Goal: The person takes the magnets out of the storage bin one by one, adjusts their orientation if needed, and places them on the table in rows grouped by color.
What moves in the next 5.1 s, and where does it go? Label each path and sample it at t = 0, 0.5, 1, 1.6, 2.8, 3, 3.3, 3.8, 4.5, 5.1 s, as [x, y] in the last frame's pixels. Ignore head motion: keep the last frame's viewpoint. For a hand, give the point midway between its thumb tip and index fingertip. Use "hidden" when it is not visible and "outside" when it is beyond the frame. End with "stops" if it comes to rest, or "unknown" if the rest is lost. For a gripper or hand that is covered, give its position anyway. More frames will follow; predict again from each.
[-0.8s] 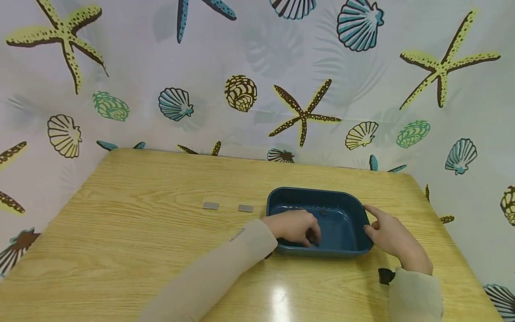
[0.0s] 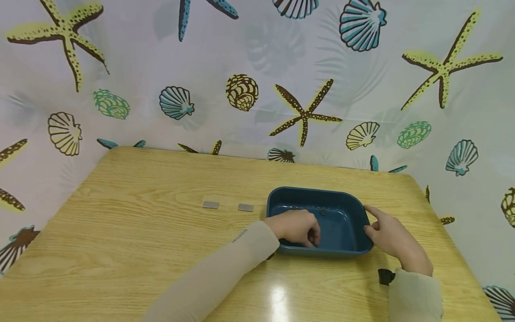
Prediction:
round black magnet: hidden [312, 241] [312, 241] [312, 231] [280, 217] [271, 215] [258, 213] [241, 212] [247, 222] [247, 224]
left hand: [296, 238] [294, 237] [293, 236] [295, 226] [265, 215] [258, 213] [246, 212] [231, 210] [236, 219] [237, 220]

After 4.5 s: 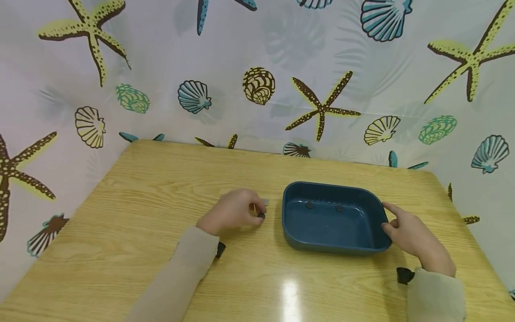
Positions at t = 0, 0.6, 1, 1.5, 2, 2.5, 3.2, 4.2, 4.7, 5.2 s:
left hand: [251, 212] [252, 214] [252, 215] [251, 216] [256, 205] [271, 194] [290, 195] [303, 203] [303, 207] [307, 212]

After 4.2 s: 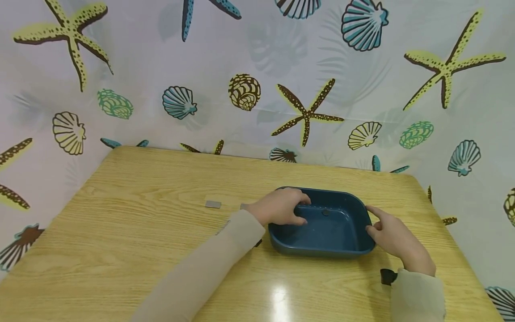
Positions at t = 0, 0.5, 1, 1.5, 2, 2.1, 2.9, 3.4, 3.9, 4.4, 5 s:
round black magnet: hidden hidden hidden hidden hidden hidden [306, 224] [308, 225] [311, 219] [308, 213] [295, 211]
left hand: [290, 207] [290, 212] [294, 217] [293, 215] [289, 218] [290, 218] [289, 221] [292, 220] [296, 216] [292, 212] [281, 209]

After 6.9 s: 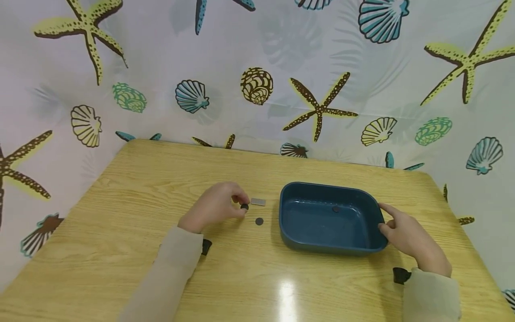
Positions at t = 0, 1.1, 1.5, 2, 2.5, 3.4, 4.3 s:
round black magnet: [245, 207] [245, 216] [245, 217] [241, 218] stops
left hand: [236, 204] [236, 212] [235, 214] [232, 214] [224, 206] [228, 201] [278, 184]

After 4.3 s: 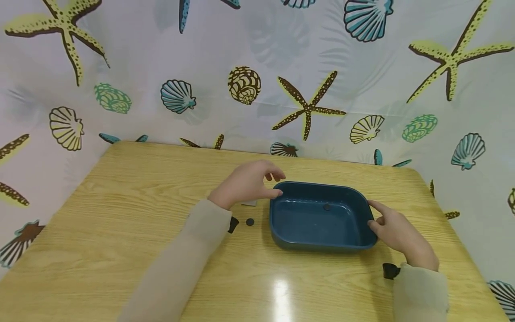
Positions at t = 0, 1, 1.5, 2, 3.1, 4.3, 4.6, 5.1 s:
left hand: [267, 184] [304, 185] [318, 181] [322, 187] [314, 202] [311, 209] [308, 209] [307, 214]

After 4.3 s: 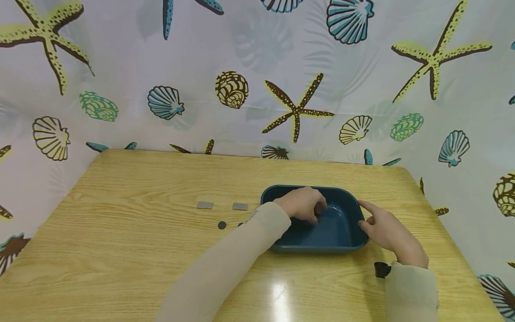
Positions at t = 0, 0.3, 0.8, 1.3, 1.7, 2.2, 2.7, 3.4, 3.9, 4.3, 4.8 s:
round black magnet: [317, 213] hidden hidden hidden hidden hidden hidden [327, 207] [318, 195] [305, 193] [286, 188]
left hand: [302, 211] [300, 211] [299, 216] [299, 217] [300, 216] [301, 218] [301, 216] [307, 205] [299, 195] [289, 193] [271, 189]

